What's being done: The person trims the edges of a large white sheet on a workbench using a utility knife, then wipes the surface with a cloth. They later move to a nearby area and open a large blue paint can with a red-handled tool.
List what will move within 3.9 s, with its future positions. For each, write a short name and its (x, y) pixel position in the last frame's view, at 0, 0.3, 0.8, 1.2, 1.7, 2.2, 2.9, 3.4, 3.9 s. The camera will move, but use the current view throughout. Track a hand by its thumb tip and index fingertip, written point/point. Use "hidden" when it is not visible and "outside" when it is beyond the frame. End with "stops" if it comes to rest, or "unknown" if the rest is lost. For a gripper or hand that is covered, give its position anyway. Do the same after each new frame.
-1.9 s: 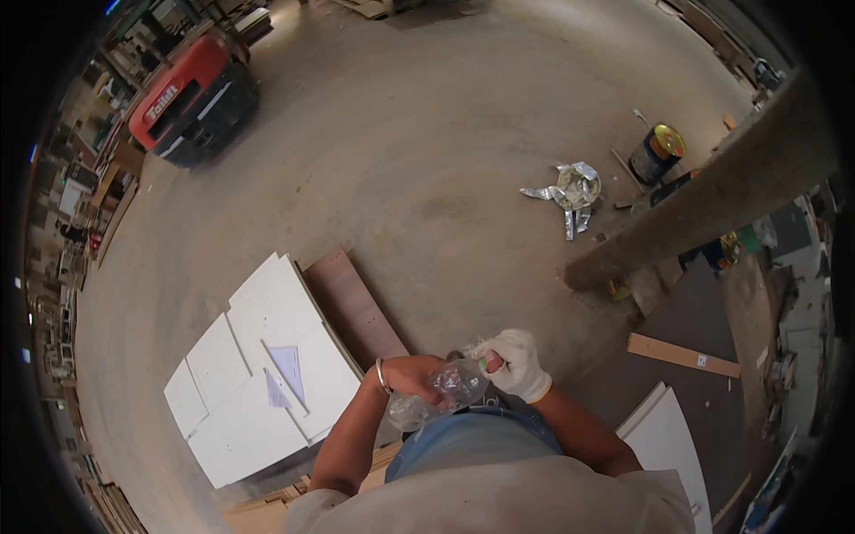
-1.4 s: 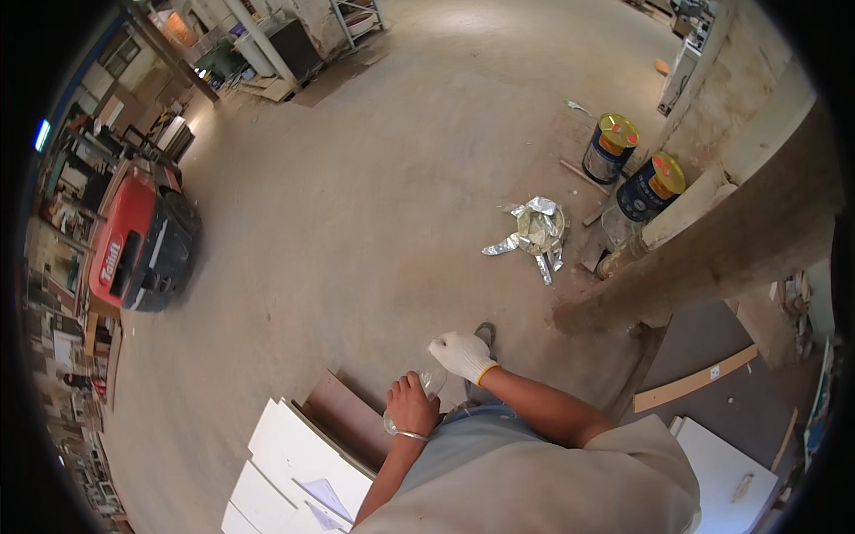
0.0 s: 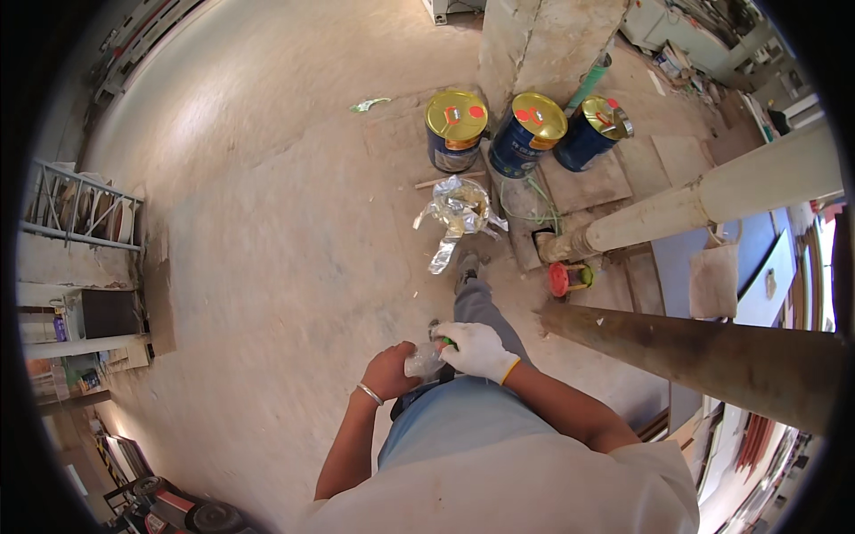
clear plastic bottle: (419, 362) (432, 321) (494, 274) (500, 261) (488, 249) (491, 174) (514, 158) (514, 127) (557, 86)
green bottle cap: (449, 346) (459, 302) (526, 263) (530, 248) (528, 208) (526, 173) (548, 171) (540, 128) hidden
left hand: (419, 378)/(414, 351) (428, 344)/(421, 316) (478, 298)/(483, 264) (481, 284)/(487, 251) (476, 276)/(475, 243) (486, 206)/(492, 180) (501, 184)/(520, 172) (511, 160)/(510, 139) (552, 104)/(547, 82)
right hand: (443, 345)/(441, 334) (453, 306)/(450, 298) (516, 268)/(513, 265) (525, 257)/(519, 253) (511, 236)/(507, 236) (528, 184)/(525, 174) (545, 183)/(551, 174) (541, 141)/(536, 131) (608, 190)/(605, 188)

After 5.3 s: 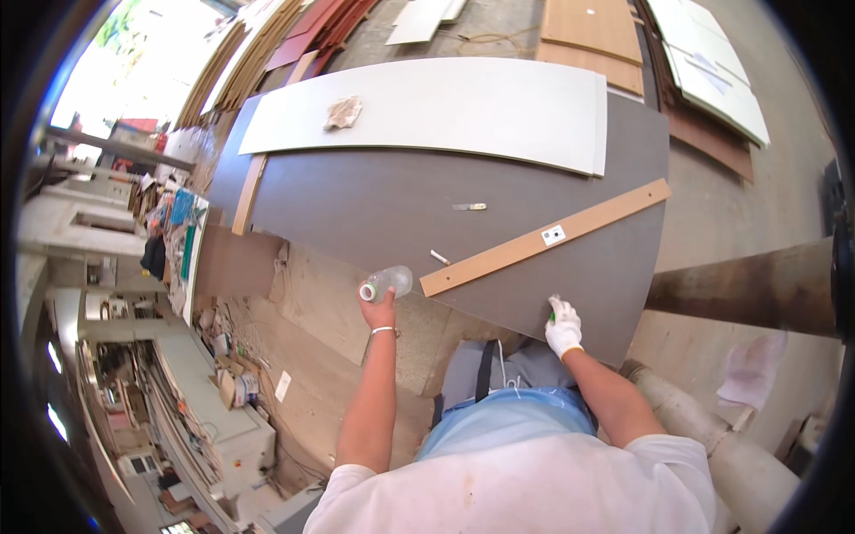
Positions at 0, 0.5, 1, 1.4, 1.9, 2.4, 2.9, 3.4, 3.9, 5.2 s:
clear plastic bottle: (387, 283) (393, 258) (393, 261) (393, 261) (393, 261) (393, 261) (393, 261) (393, 261) (393, 261) (407, 263)
green bottle cap: (552, 316) (516, 286) stops
metal funnel: (486, 452) (486, 452) (486, 452) (486, 452) (486, 452) (486, 452) (486, 437) (516, 420) (398, 287) (367, 255)
left hand: (393, 289)/(369, 282) (403, 268)/(384, 244) (431, 282)/(433, 270) (456, 270)/(459, 268) (451, 284)/(447, 299) (429, 305)/(441, 289) (394, 347)/(407, 335) (371, 330)/(378, 320) (371, 299)/(378, 289) (404, 254)/(401, 230)
right hand: (551, 320)/(553, 299) (516, 302)/(536, 283) (466, 456)/(500, 461) unknown

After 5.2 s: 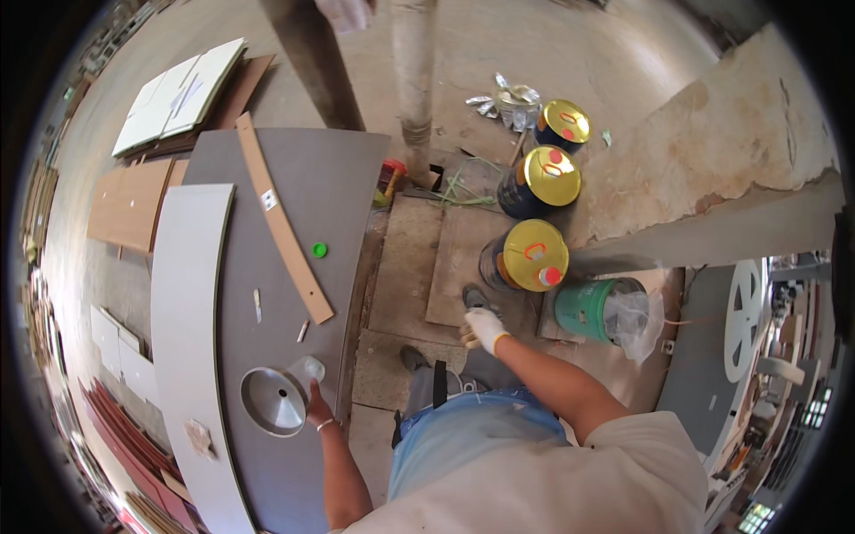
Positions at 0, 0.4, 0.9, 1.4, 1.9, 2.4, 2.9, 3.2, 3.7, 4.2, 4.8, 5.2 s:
large blue can with gold lid: (526, 258) (526, 258) (526, 258) (526, 258) (526, 258) (526, 258) (526, 258) (526, 258) (526, 258) (520, 262) (516, 265) (507, 265)
red screw cap: (550, 276) (540, 280) (546, 276) (541, 289) (541, 283) (545, 290) (468, 277) (403, 266) (322, 234) stops
left hand: (311, 383)/(289, 388) (402, 437)/(380, 422) (418, 403)/(399, 390) (442, 406)/(425, 397) (444, 425)/(429, 420) (432, 426)/(419, 417) (421, 422)/(410, 413) (428, 427)/(418, 419) (424, 429)/(415, 420) (429, 378)/(421, 368) (466, 301)/(463, 284) (492, 281)/(493, 260)
right hand: (462, 316)/(458, 315) (540, 274)/(537, 283) (536, 291)/(535, 285) (548, 274)/(542, 286) (540, 288)/(540, 285) (548, 274)/(545, 281) (538, 286)/(536, 285) (398, 271)/(402, 258) (387, 240)/(388, 215) (514, 248)/(522, 255) (507, 268)/(511, 265) (500, 280)/(500, 276)

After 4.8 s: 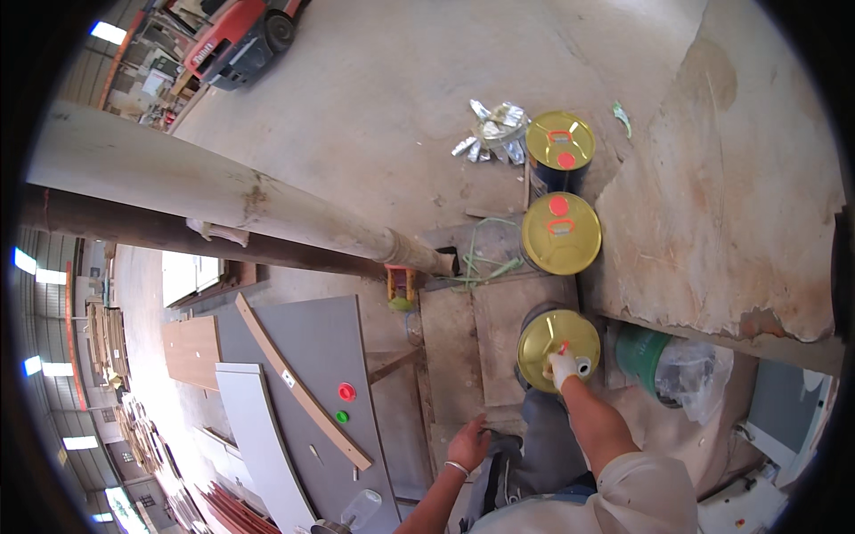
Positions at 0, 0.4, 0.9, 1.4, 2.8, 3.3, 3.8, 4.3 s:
large blue can with gold lid: (557, 348) (531, 381) (490, 420) (442, 451) (393, 491) (390, 507) (390, 512) (392, 518)
left hand: (488, 435)/(483, 416) (511, 411)/(509, 387) (498, 431)/(494, 430) (394, 520)/(406, 517) outside outside outside outside
right hand: (548, 356)/(552, 349) (528, 394)/(531, 385) (495, 395)/(479, 387) (509, 378)/(498, 383) (518, 382)/(512, 366) (518, 433)/(511, 415) (512, 451)/(508, 433) (521, 478)/(518, 469)

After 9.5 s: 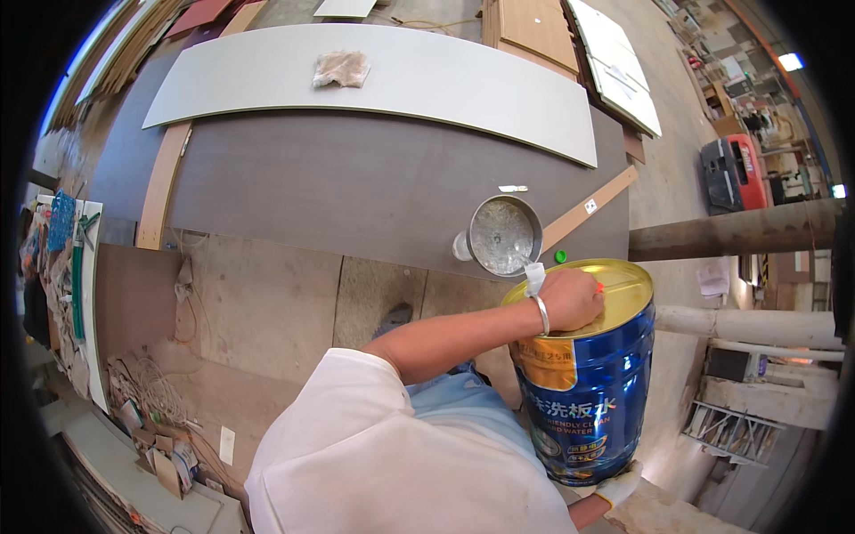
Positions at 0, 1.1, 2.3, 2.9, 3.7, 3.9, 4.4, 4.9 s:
large blue can with gold lid: (584, 370) (579, 371) (536, 383) (528, 379) (513, 361) (511, 363) (506, 373) (511, 375)
left hand: (602, 296)/(583, 303) (606, 302)/(585, 309) (587, 382)/(579, 375) (574, 387)/(565, 378) (566, 375)/(555, 371) (563, 376)/(553, 372) (560, 385)/(550, 383) (560, 389)/(552, 384)
right hand: (639, 461)/(629, 456) (626, 464)/(617, 457) (534, 455)/(528, 447) (539, 443)/(532, 435) (530, 411)/(526, 410) (526, 413)/(522, 411) stops

